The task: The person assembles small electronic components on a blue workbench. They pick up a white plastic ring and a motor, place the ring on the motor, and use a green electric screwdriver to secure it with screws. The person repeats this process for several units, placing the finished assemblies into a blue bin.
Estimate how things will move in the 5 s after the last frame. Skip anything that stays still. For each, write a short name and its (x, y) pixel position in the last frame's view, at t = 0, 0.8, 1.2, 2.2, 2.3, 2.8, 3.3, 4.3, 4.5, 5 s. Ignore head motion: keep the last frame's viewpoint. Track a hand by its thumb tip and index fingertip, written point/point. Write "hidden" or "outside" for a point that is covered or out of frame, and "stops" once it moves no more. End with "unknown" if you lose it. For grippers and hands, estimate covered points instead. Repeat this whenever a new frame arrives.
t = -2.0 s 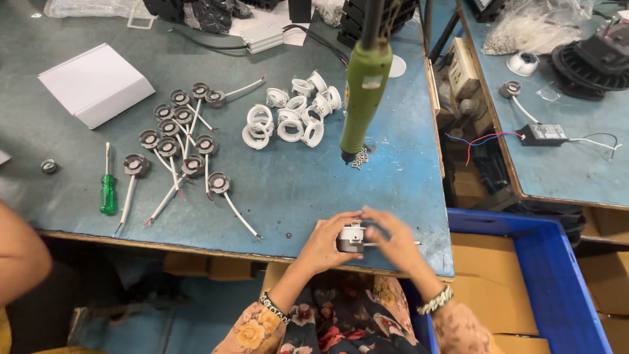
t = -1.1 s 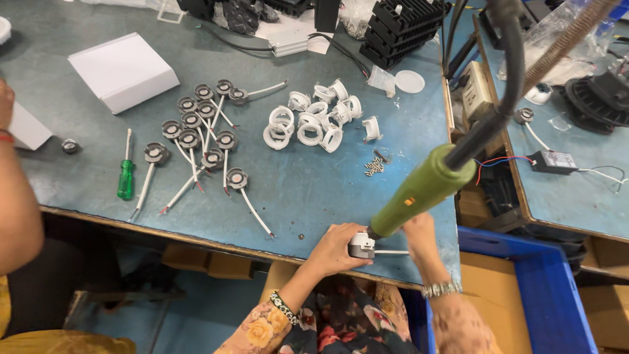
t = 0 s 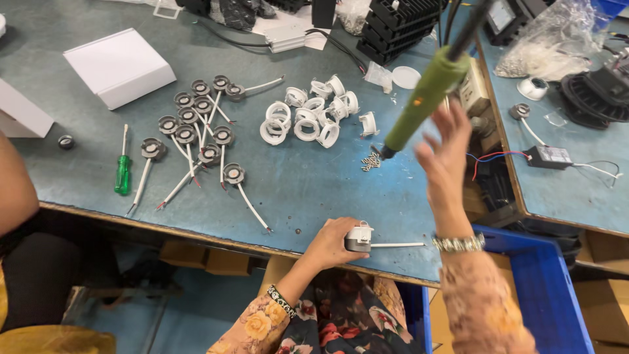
green electric screwdriver: (423, 100) (437, 214) (442, 217) (422, 208) (422, 204) (413, 201) (425, 114) stops
motor with white ring fitted: (359, 239) (355, 233) (357, 234) (358, 234) (357, 233) (356, 232) (363, 235) (477, 292) outside outside
left hand: (366, 256)/(364, 227) (366, 250)/(362, 222) (365, 249)/(361, 222) (371, 249)/(365, 223) (370, 249)/(364, 223) (370, 251)/(362, 223) (355, 253)/(353, 224) (333, 227)/(330, 214) (333, 227)/(329, 216) (309, 230)/(309, 218)
right hand: (420, 148)/(453, 106) (467, 244)/(416, 208) (477, 248)/(420, 210) (453, 244)/(401, 208) (453, 243)/(401, 208) (443, 232)/(394, 202) (410, 227)/(410, 216) (466, 303)/(485, 277) outside outside

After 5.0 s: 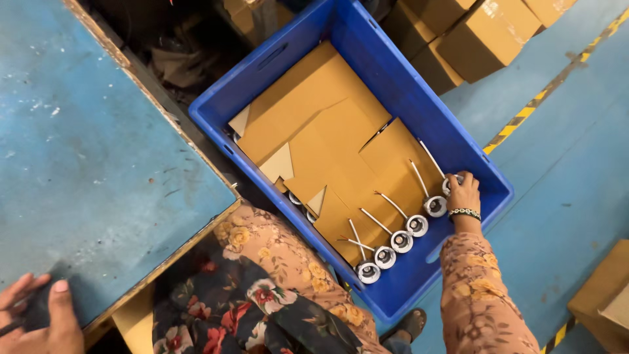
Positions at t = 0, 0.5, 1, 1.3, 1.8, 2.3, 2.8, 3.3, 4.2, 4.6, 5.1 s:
grey motor with white cable: outside outside outside outside outside (68, 276) (68, 276) (68, 276) (75, 262) (78, 256) (65, 259)
white plastic ring: outside outside outside outside outside outside outside (27, 302) (78, 255) (64, 259) (50, 261)
left hand: (61, 299)/(39, 293) (60, 282)/(34, 284) (5, 332)/outside outside outside outside outside (80, 314)/(12, 291) (86, 290)/(29, 254) (91, 280)/(19, 245) (91, 283)/outside
right hand: (453, 192)/(446, 177) (449, 191)/(455, 175) (280, 211)/(274, 206) (117, 283)/(103, 272) (130, 246)/(129, 237) (127, 254)/(124, 248) (106, 274)/(95, 268) (117, 277)/(86, 258) (80, 210)/(79, 198) (58, 208)/(47, 208) (43, 209)/(37, 194)

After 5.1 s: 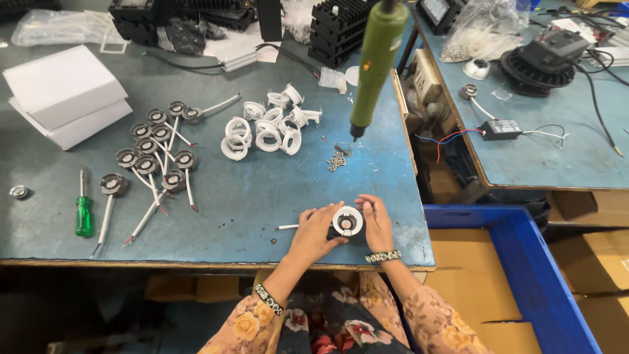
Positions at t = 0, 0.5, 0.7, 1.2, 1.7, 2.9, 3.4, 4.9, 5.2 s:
green electric screwdriver: (374, 67) (374, 67) (374, 67) (374, 67) (374, 67) (374, 67) (374, 67) (354, 120) (362, 178)
grey motor with white cable: (346, 225) (344, 245) (344, 245) (343, 244) (333, 249) (334, 247) (335, 245) (339, 244) (339, 242)
white plastic ring: (347, 221) (345, 236) (346, 234) (341, 231) (333, 236) (333, 236) (334, 234) stops
left hand: (348, 243)/(342, 203) (342, 263)/(335, 221) (342, 256)/(342, 221) (337, 251)/(338, 223) (342, 257)/(335, 225) (343, 256)/(336, 230) (344, 253)/(334, 226) (348, 250)/(342, 227) (348, 249)/(340, 226)
right hand: (366, 201)/(360, 194) (349, 254)/(353, 227) (348, 258)/(354, 225) (343, 252)/(350, 227) (357, 212)/(355, 201) (359, 173)/(359, 170) (388, 206)/(381, 202) (347, 138)/(354, 123) (417, 199)/(371, 186)

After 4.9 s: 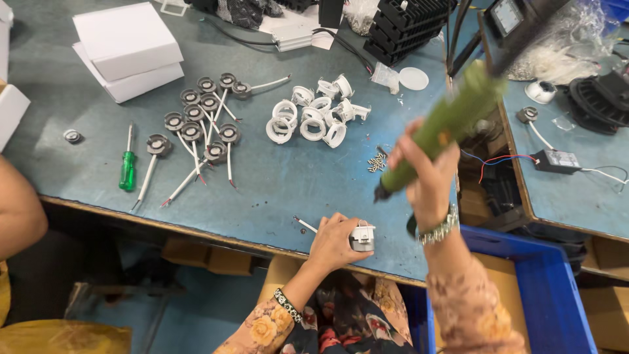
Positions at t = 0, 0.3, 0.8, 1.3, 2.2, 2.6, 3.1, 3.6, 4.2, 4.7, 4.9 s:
green electric screwdriver: (440, 130) (442, 200) (436, 200) (418, 188) (458, 97) stops
grey motor with white cable: (362, 245) (361, 243) (361, 243) (363, 243) (393, 252) (365, 252) (355, 254) stops
white plastic ring: (363, 234) (362, 232) (361, 232) (363, 233) (393, 239) (367, 240) (357, 242) stops
left hand: (370, 253)/(368, 229) (370, 252)/(366, 227) (369, 251)/(364, 227) (369, 250)/(364, 228) (400, 266)/(392, 225) (375, 266)/(369, 222) (369, 267)/(361, 232) (369, 265)/(360, 226) (369, 266)/(361, 231) stops
right hand: (404, 141)/(413, 126) (470, 224)/(415, 197) (473, 228)/(414, 202) (473, 242)/(408, 212) (451, 249)/(425, 222) (369, 264)/(386, 235) (384, 230)/(379, 219) (382, 176)/(383, 171) (389, 190)/(390, 189) (367, 248)/(366, 240) (364, 249)/(363, 242)

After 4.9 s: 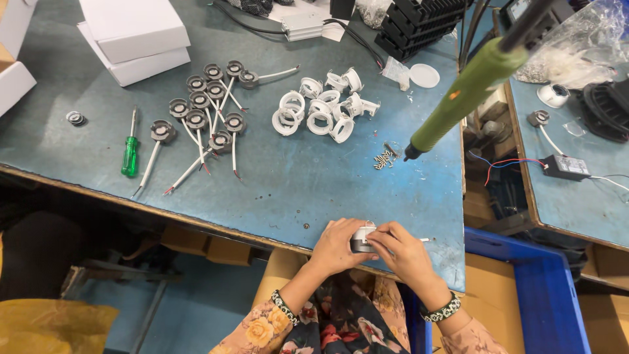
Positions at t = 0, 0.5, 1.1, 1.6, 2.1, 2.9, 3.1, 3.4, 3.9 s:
green electric screwdriver: (462, 98) (462, 98) (462, 98) (458, 202) (451, 208) (443, 204) (450, 204) (477, 215) (461, 213)
right hand: (372, 244)/(372, 237) (375, 239)/(373, 232) (441, 220)/(455, 181) (493, 222)/(448, 179) (497, 239)/(443, 202) (495, 249)/(425, 209) (509, 250)/(433, 209) (571, 263)/(483, 216) (523, 256)/(450, 215)

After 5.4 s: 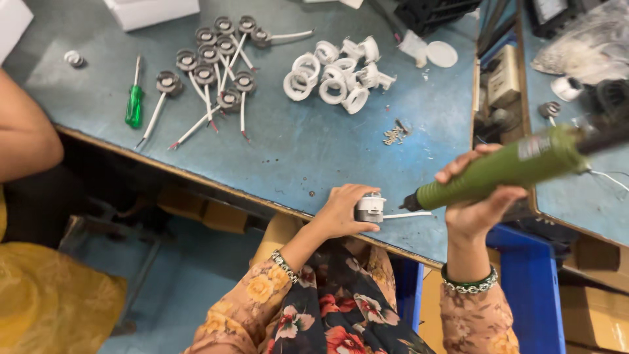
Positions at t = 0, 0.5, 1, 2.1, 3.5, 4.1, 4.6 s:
green electric screwdriver: (496, 172) (557, 95) stops
grey motor with white cable: (370, 214) (383, 215) (391, 223) outside hidden hidden hidden
white plastic ring: (371, 204) (387, 211) (390, 222) outside hidden hidden hidden
grey motor with white cable: (245, 82) (245, 82) (245, 82) (245, 82) (245, 82) (245, 79) (322, 151)
grey motor with white cable: (204, 74) (204, 74) (204, 74) (204, 74) (204, 74) (203, 59) (288, 120)
grey motor with white cable: (187, 60) (187, 60) (187, 60) (187, 60) (187, 60) (187, 60) (262, 100)
left hand: (376, 230)/(376, 191) (385, 236)/(399, 224) (348, 200)/(347, 183) (353, 192)/(346, 175) (256, 103)/(240, 78) (256, 90)/(244, 67) (330, 163)/(323, 132)
right hand: (523, 197)/(479, 156) (397, 241)/(415, 223) (379, 228)/(399, 205) outside unknown

